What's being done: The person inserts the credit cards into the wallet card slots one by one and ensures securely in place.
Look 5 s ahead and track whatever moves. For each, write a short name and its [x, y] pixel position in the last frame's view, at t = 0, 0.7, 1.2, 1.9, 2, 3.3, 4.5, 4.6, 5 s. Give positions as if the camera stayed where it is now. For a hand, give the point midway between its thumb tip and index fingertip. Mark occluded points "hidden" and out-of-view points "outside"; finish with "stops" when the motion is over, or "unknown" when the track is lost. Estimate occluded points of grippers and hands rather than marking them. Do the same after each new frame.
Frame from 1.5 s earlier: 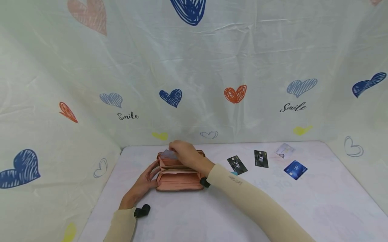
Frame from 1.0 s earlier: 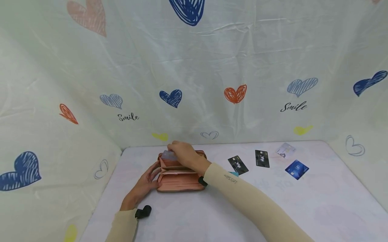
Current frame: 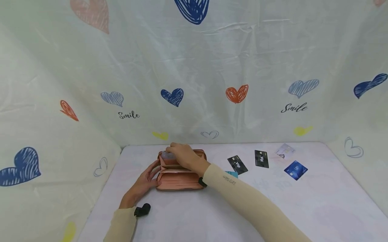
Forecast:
right hand: [168, 155] [167, 155] [167, 153] [169, 152] [170, 151] [168, 155] [199, 153] [206, 154] [224, 164]

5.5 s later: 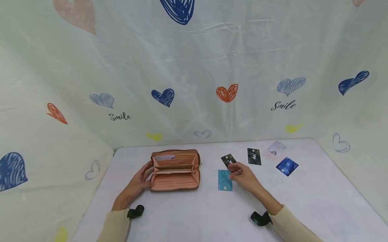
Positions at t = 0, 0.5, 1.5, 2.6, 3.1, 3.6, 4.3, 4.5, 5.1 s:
teal credit card: [225, 180] [224, 180] [218, 181] [218, 177] [213, 163] [200, 153] [185, 148] stops
right hand: [228, 174] [226, 177] [216, 184] [222, 176] [216, 161] [203, 150] [187, 146] stops

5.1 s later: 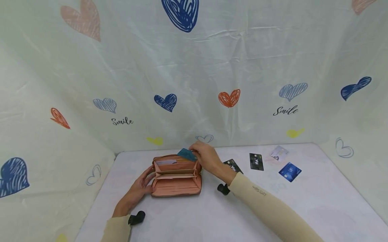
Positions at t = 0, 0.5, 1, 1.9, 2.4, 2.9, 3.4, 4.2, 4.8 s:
teal credit card: [187, 155] [188, 157] [187, 158] [185, 159] [184, 161] stops
right hand: [189, 152] [187, 154] [186, 157] [186, 159] [184, 161] [184, 163] [183, 162] [184, 164] [187, 165]

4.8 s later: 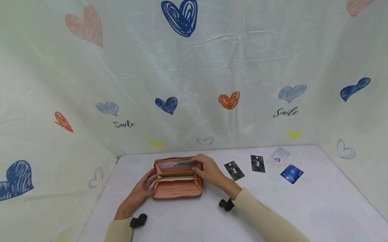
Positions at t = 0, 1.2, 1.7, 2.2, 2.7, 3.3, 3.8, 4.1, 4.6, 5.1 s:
pink zip wallet: [178, 177] [178, 177] [179, 178] [179, 178] [179, 178] [184, 181] [187, 185] [187, 186] [187, 184] [192, 184]
pale lavender card: [168, 165] [168, 165] [168, 165] [167, 166] [169, 169] [170, 178] [174, 184] [175, 185] [175, 186] [180, 191]
teal credit card: [186, 164] [187, 163] [187, 164] [188, 165] [187, 165] [185, 166] [187, 169] [187, 170] [182, 169] [182, 171]
left hand: [153, 180] [154, 181] [153, 176] [150, 165] [152, 169] [155, 183] [165, 180] [171, 180] [167, 181] [170, 186]
right hand: [188, 167] [198, 185] [200, 186] [200, 186] [200, 185] [202, 181] [203, 183] [202, 187] [205, 180] [208, 185]

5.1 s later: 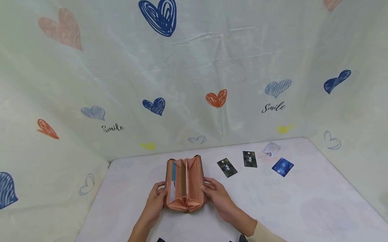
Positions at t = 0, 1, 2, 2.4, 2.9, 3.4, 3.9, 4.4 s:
pale lavender card: [172, 192] [172, 194] [178, 199] [179, 198] [182, 199] [189, 196] stops
teal credit card: [174, 172] [173, 174] [166, 183] [167, 182] [166, 187] [168, 188] [169, 189] [170, 193]
left hand: [163, 187] [165, 179] [158, 183] [153, 176] [151, 183] [150, 182] [158, 177] [159, 184]
right hand: [200, 184] [202, 192] [206, 183] [206, 182] [207, 178] [207, 170] [206, 168] [204, 167]

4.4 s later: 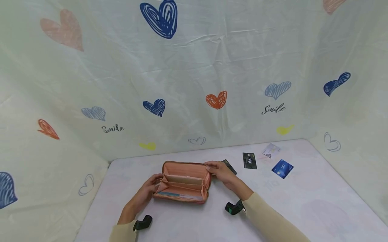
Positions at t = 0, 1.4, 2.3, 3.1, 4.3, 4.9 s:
black VIP card: [229, 166] [229, 166] [229, 166] [225, 170] [223, 170] [218, 165]
left hand: [159, 185] [150, 190] stops
right hand: [203, 168] [204, 165] [230, 168] [226, 171] [226, 169] [222, 164]

